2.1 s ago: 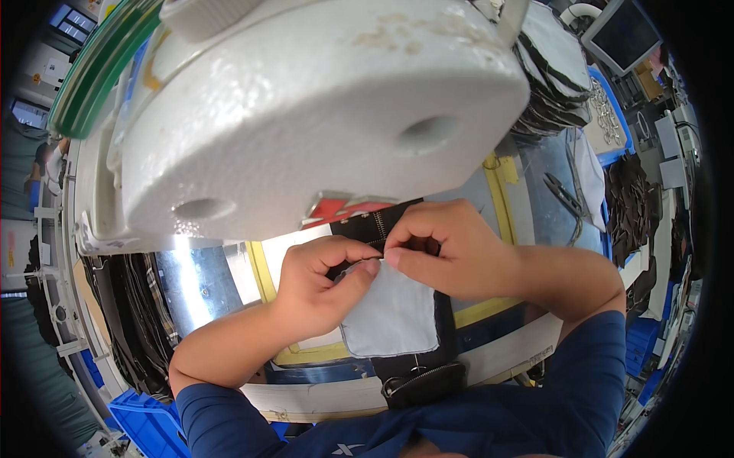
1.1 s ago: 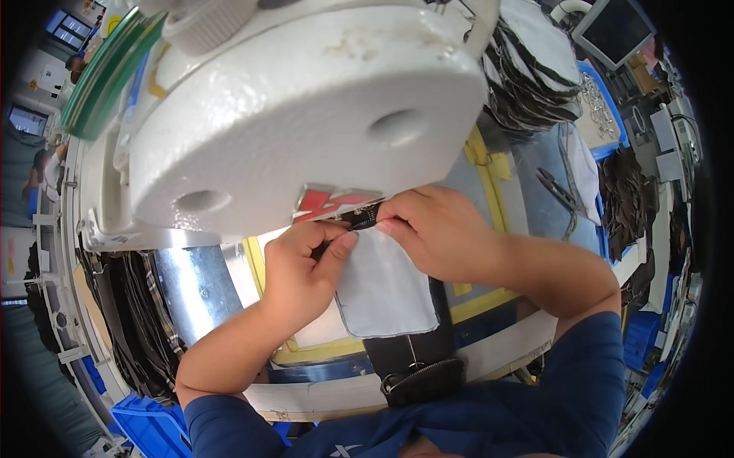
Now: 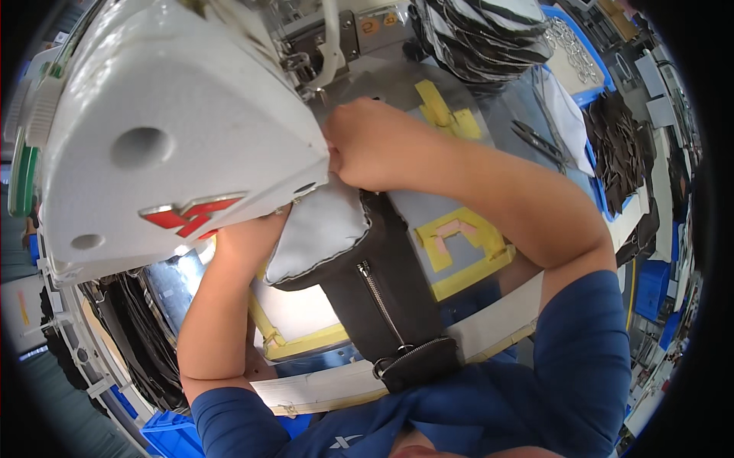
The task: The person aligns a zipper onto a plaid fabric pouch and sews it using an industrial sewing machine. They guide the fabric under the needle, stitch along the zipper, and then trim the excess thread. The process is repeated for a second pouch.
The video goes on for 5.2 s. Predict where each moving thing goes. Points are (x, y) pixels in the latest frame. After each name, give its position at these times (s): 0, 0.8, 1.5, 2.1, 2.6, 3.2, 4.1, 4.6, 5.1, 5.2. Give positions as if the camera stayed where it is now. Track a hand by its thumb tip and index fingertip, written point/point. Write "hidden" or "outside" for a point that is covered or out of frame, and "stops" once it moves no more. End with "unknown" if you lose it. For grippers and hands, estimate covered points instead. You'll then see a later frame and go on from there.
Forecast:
dark zipper pouch panel with white-lined ends: (362, 263) (376, 269) (379, 266) (384, 268) (377, 276) (380, 280) (367, 288) (364, 285) (374, 280) (374, 277)
left hand: (285, 190)/(283, 170) (296, 191)/(292, 174) (303, 189)/(296, 176) (303, 197)/(295, 177) (287, 270)/(277, 218) (329, 265)/(383, 219) (337, 291)/(372, 230) (337, 296)/(366, 232) (348, 293)/(379, 236) (351, 293)/(383, 237)
right hand: (340, 159)/(346, 154) (342, 152)/(359, 143) (347, 149)/(365, 143) (353, 146)/(371, 143) (356, 149)/(368, 147) (351, 147)/(367, 140) (341, 157)/(345, 154) (337, 162)/(340, 157) (353, 155)/(365, 150) (357, 157)/(369, 150)

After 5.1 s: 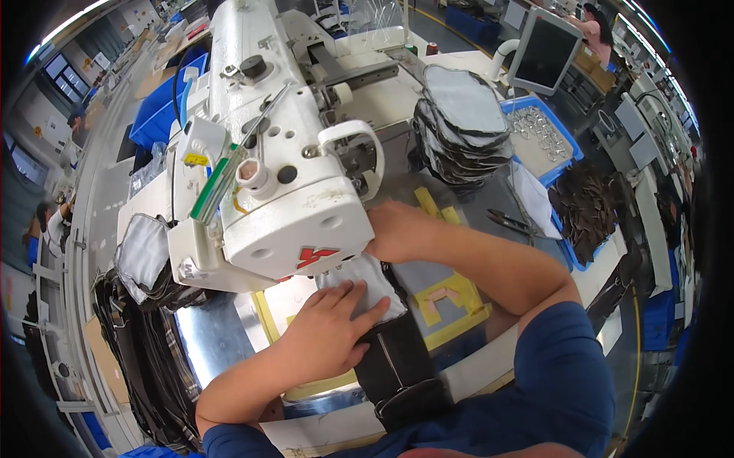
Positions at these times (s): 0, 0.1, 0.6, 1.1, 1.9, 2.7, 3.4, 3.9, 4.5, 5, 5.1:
dark zipper pouch panel with white-lined ends: (382, 337) (383, 334) (389, 339) (406, 341) (579, 336) hidden hidden hidden hidden hidden hidden
dark zipper pouch panel with plaid ends: hidden hidden hidden hidden hidden hidden (130, 351) (135, 342) (293, 374) (412, 332) (396, 342)
left hand: (361, 346)/(387, 300) (364, 346)/(390, 301) (376, 357)/(388, 312) (396, 431)/(420, 418) (426, 417)/(446, 412) outside (157, 365)/(135, 364) (141, 354)/(132, 358) (255, 423)/(250, 426) (377, 355)/(380, 316) (387, 337)/(387, 301)
right hand: (368, 242)/(377, 239) (371, 244)/(380, 239) (367, 242)/(373, 235) (427, 276)/(412, 263) (660, 238)/(659, 253) (641, 168)/(642, 164) (472, 292)/(474, 282) (475, 293)/(478, 282) (441, 345)/(407, 390) (427, 361)/(402, 325) (411, 357)/(390, 323)

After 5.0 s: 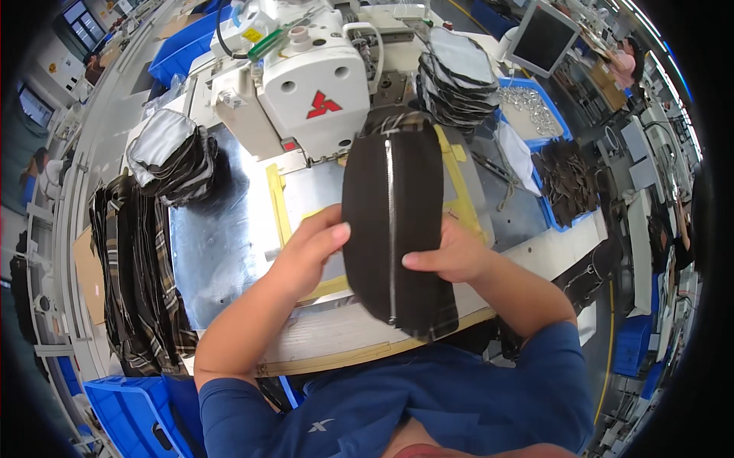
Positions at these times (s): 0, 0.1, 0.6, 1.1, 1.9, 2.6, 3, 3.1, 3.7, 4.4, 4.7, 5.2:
dark zipper pouch panel with plaid ends: (392, 227) (376, 237) (364, 242) (372, 238) (380, 255) (371, 265) (372, 263) (364, 266) (357, 256) (371, 283) (360, 283) (359, 277)
left hand: (358, 237)/(364, 211) (369, 223)/(373, 198) (359, 246)/(365, 226) (374, 255)/(375, 228) (353, 277)/(371, 268) (350, 288)/(364, 281) (350, 274)/(356, 279) (346, 274)/(353, 275) (356, 298)/(362, 304) (355, 292)/(357, 281) (345, 322)/(321, 281) (334, 289)/(343, 278)
right hand: (404, 259)/(383, 223) (389, 254)/(372, 222) (375, 162)/(361, 161) (378, 196)/(363, 171) (372, 252)/(365, 213) (366, 250)/(362, 224) (369, 246)/(358, 193) (384, 253)/(363, 184) (391, 262)/(379, 255) (382, 271)/(375, 259) (385, 281)/(388, 276) (383, 283)/(387, 278)

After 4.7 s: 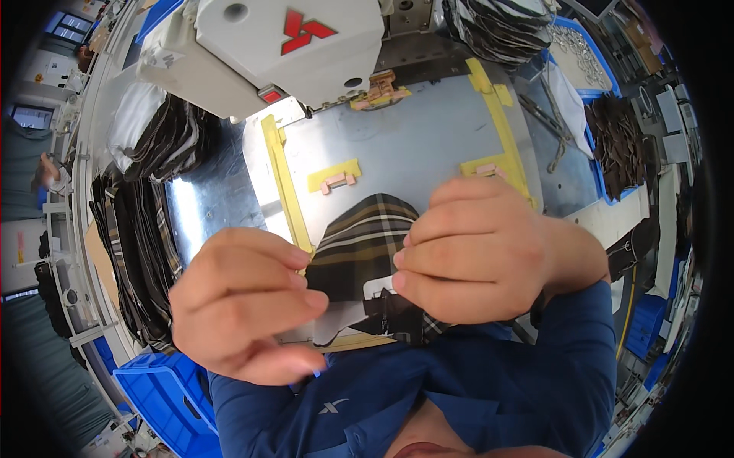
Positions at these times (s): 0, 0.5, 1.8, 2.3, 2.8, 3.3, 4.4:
dark zipper pouch panel with plaid ends: (378, 284) (377, 278) (402, 304) (400, 309) (409, 217) (418, 202) (415, 200)
left hand: (358, 341)/(324, 296) (346, 291)/(355, 283) (389, 303)/(389, 278) (379, 284)/(387, 271) (387, 190)/(356, 145) (410, 218)/(386, 126) (405, 221)/(390, 133)
right hand: (413, 280)/(417, 277) (410, 286)/(415, 283) (417, 294)/(413, 280) (418, 288)/(407, 276) (398, 131)/(411, 122) (400, 119)/(414, 109) (404, 160)/(398, 134)

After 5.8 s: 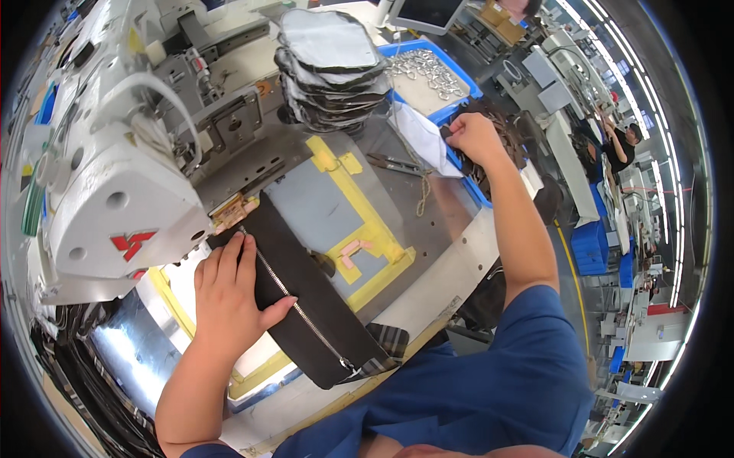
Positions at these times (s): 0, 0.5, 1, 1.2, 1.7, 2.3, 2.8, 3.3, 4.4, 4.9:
dark zipper pouch panel with plaid ends: (302, 298) (303, 294) (304, 293) (304, 293) (302, 292) (299, 297) (284, 304) (281, 308) (289, 301) (298, 290)
small dark fabric tab: (446, 133) (337, 164) (261, 234) (261, 235) (256, 236) (254, 232) (237, 236) (235, 240) (235, 233) (241, 233)
left hand: (284, 302)/(248, 240) (297, 303)/(271, 256) (302, 304)/(280, 264) (302, 304)/(279, 264) (298, 300)/(270, 256) (284, 296)/(250, 248) (276, 292)/(236, 254) (278, 296)/(237, 257) (275, 299)/(235, 245) (285, 293)/(250, 243)
right hand: (449, 141)/(455, 133) (341, 161)/(352, 170) (273, 236)/(267, 226) (276, 240)/(263, 230) (274, 240)/(257, 232) (277, 244)/(266, 233) (258, 246)/(248, 238) (260, 250)/(246, 240) (261, 257)/(250, 242) (439, 77)/(443, 76)

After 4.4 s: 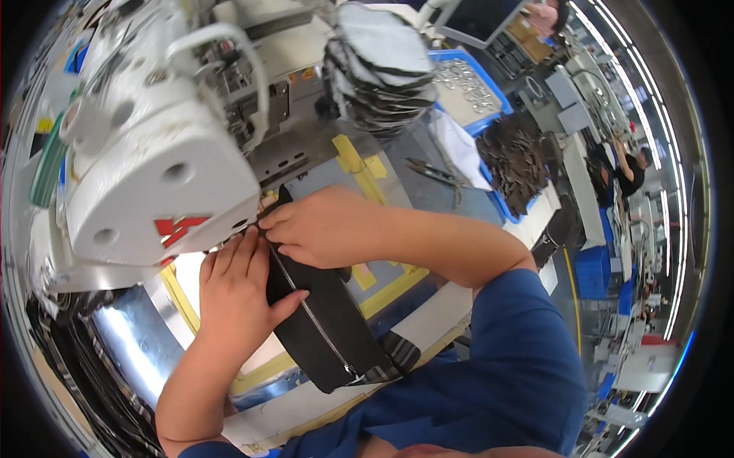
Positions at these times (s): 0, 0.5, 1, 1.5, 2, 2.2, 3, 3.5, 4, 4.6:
dark zipper pouch panel with plaid ends: (312, 300) (322, 289) (326, 295) (328, 297) (330, 296) (329, 296) (327, 295) (325, 296) (301, 304) (304, 304)
small dark fabric tab: (262, 226) (269, 226) (277, 226) (285, 226) (283, 219) (283, 220) (283, 221) (280, 221) (258, 231) hidden
small metal ring: hidden (470, 91) (476, 70) (291, 231) (288, 222) (283, 216) (286, 227) (283, 226) hidden hidden
left hand: (297, 297)/(261, 238) (308, 291)/(277, 237) (310, 293)/(291, 257) (316, 291)/(291, 240) (316, 294)/(289, 237) (315, 293)/(286, 235) (311, 295)/(283, 237) (307, 286)/(281, 237) (278, 276)/(255, 243) (283, 278)/(259, 240)
right hand: (288, 253)/(277, 236) (473, 90)/(476, 88) (475, 76)/(474, 71) (303, 225)/(287, 222) (294, 218)/(295, 212) (287, 209)/(288, 205) (313, 231)/(292, 217) (298, 229)/(288, 214) (275, 232)/(265, 221) (284, 233)/(276, 222)

